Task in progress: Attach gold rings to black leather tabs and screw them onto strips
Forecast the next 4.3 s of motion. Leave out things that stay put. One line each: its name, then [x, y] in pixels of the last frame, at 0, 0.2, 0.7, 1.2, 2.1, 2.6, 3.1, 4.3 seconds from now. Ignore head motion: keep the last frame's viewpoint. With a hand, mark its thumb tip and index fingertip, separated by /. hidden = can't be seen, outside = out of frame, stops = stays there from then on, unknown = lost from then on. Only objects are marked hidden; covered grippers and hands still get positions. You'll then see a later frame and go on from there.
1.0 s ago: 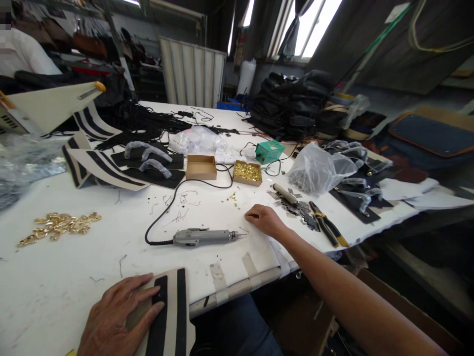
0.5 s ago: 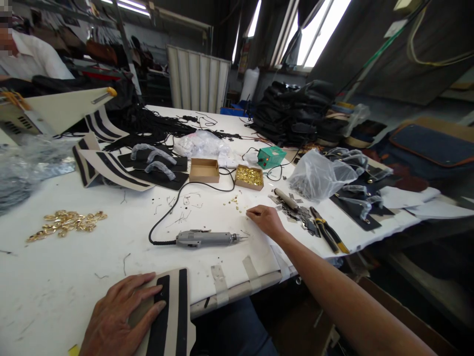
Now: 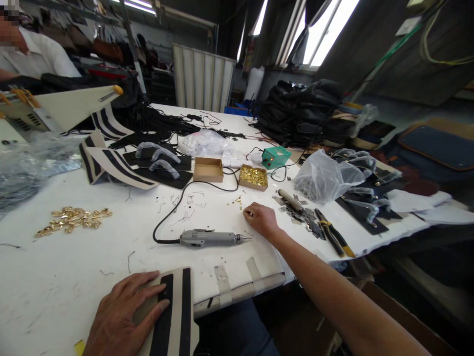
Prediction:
right hand: [247, 212]/[245, 216] [246, 214]/[246, 220] [288, 220]/[285, 221] [277, 226]/[275, 224] [244, 204]/[244, 207] stops

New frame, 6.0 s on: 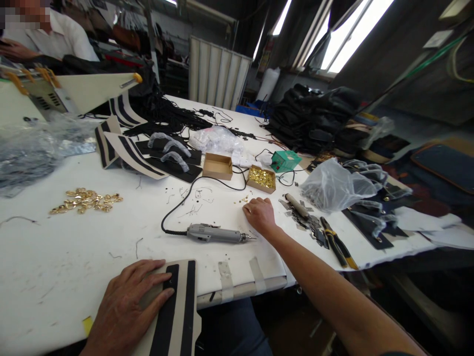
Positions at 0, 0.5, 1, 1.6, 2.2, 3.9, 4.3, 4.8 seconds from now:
striped beige and black bag panel with handle: [170, 313] [169, 315] [169, 316] outside [153, 354] [154, 344] [160, 348] [159, 354]
small gold screw: hidden hidden [243, 202] [229, 256] [198, 274] hidden hidden hidden
right hand: [245, 207]/[247, 214] [245, 207]/[243, 212] [244, 201]/[243, 205] [230, 252]/[229, 252] [200, 273]/[202, 266] [191, 282]/[185, 277] [181, 279]/[178, 278] [167, 280]/[161, 285]

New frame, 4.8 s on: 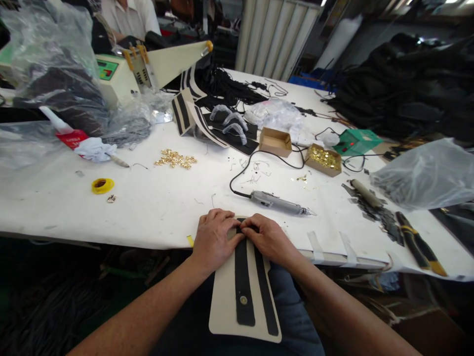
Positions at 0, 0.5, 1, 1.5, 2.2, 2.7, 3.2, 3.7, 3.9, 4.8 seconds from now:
gray electric screwdriver: [278, 204] [278, 204] [278, 206] [287, 187] [279, 187] [269, 191] [270, 194] [273, 194] [273, 194] [264, 192]
striped beige and black bag panel with handle: [243, 275] [242, 273] [243, 276] [245, 256] [244, 276] stops
right hand: [245, 228]/[240, 231] [242, 229]/[244, 228] [272, 210]/[273, 204] [294, 188]/[281, 188] [251, 194]/[257, 205] [241, 199]/[249, 209] [241, 204]/[246, 210] [242, 204]/[249, 213] [241, 206]/[247, 212] [237, 202]/[246, 213]

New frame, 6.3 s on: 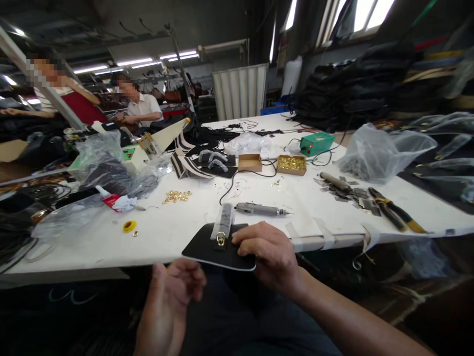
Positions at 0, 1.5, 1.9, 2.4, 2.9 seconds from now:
striped beige and black bag panel with handle: [220, 247] [219, 254] [227, 246] [225, 263] [226, 262]
left hand: [165, 257]/[194, 259] [213, 260]/[218, 253] [217, 267]/[223, 253] [209, 242]/[216, 234] [215, 249]/[224, 245]
right hand: [243, 252]/[239, 258] [229, 279]/[225, 273] [243, 256]/[244, 259] [242, 248]/[239, 239] [224, 245]/[226, 244]

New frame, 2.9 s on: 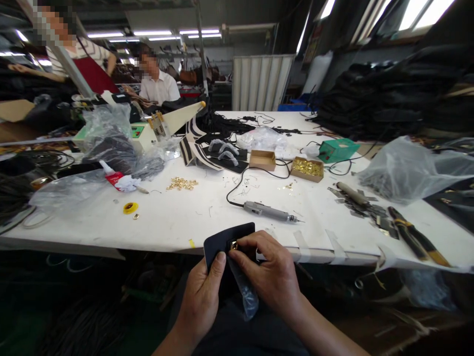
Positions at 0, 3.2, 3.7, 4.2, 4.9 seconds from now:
striped beige and black bag panel with handle: [204, 157] [193, 146] [204, 140] [205, 246] [176, 262]
right hand: [234, 250]/[237, 250] [205, 165]/[207, 159] [213, 153]/[213, 157] [225, 257]/[216, 256] [188, 214]/[190, 216]

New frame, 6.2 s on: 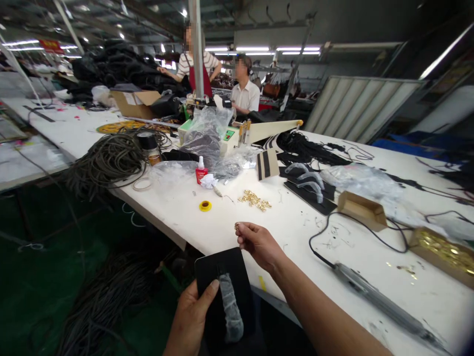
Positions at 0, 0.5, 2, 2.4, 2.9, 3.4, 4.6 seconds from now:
striped beige and black bag panel with handle: [227, 299] [282, 336] outside outside outside [318, 353] [310, 332]
gold ring fitting: [238, 227] [301, 303] hidden hidden hidden hidden hidden
left hand: [219, 280]/[221, 270] [279, 316]/[269, 296] outside/[342, 351] [323, 331]/[305, 299] [313, 309]/[300, 286] [319, 297]/[314, 282] [316, 305]/[308, 294]
right hand: [237, 226]/[235, 229] [307, 311]/[297, 304] outside [355, 339]/[338, 337] [332, 316]/[324, 319] [330, 300]/[340, 315] [466, 344]/[452, 337]

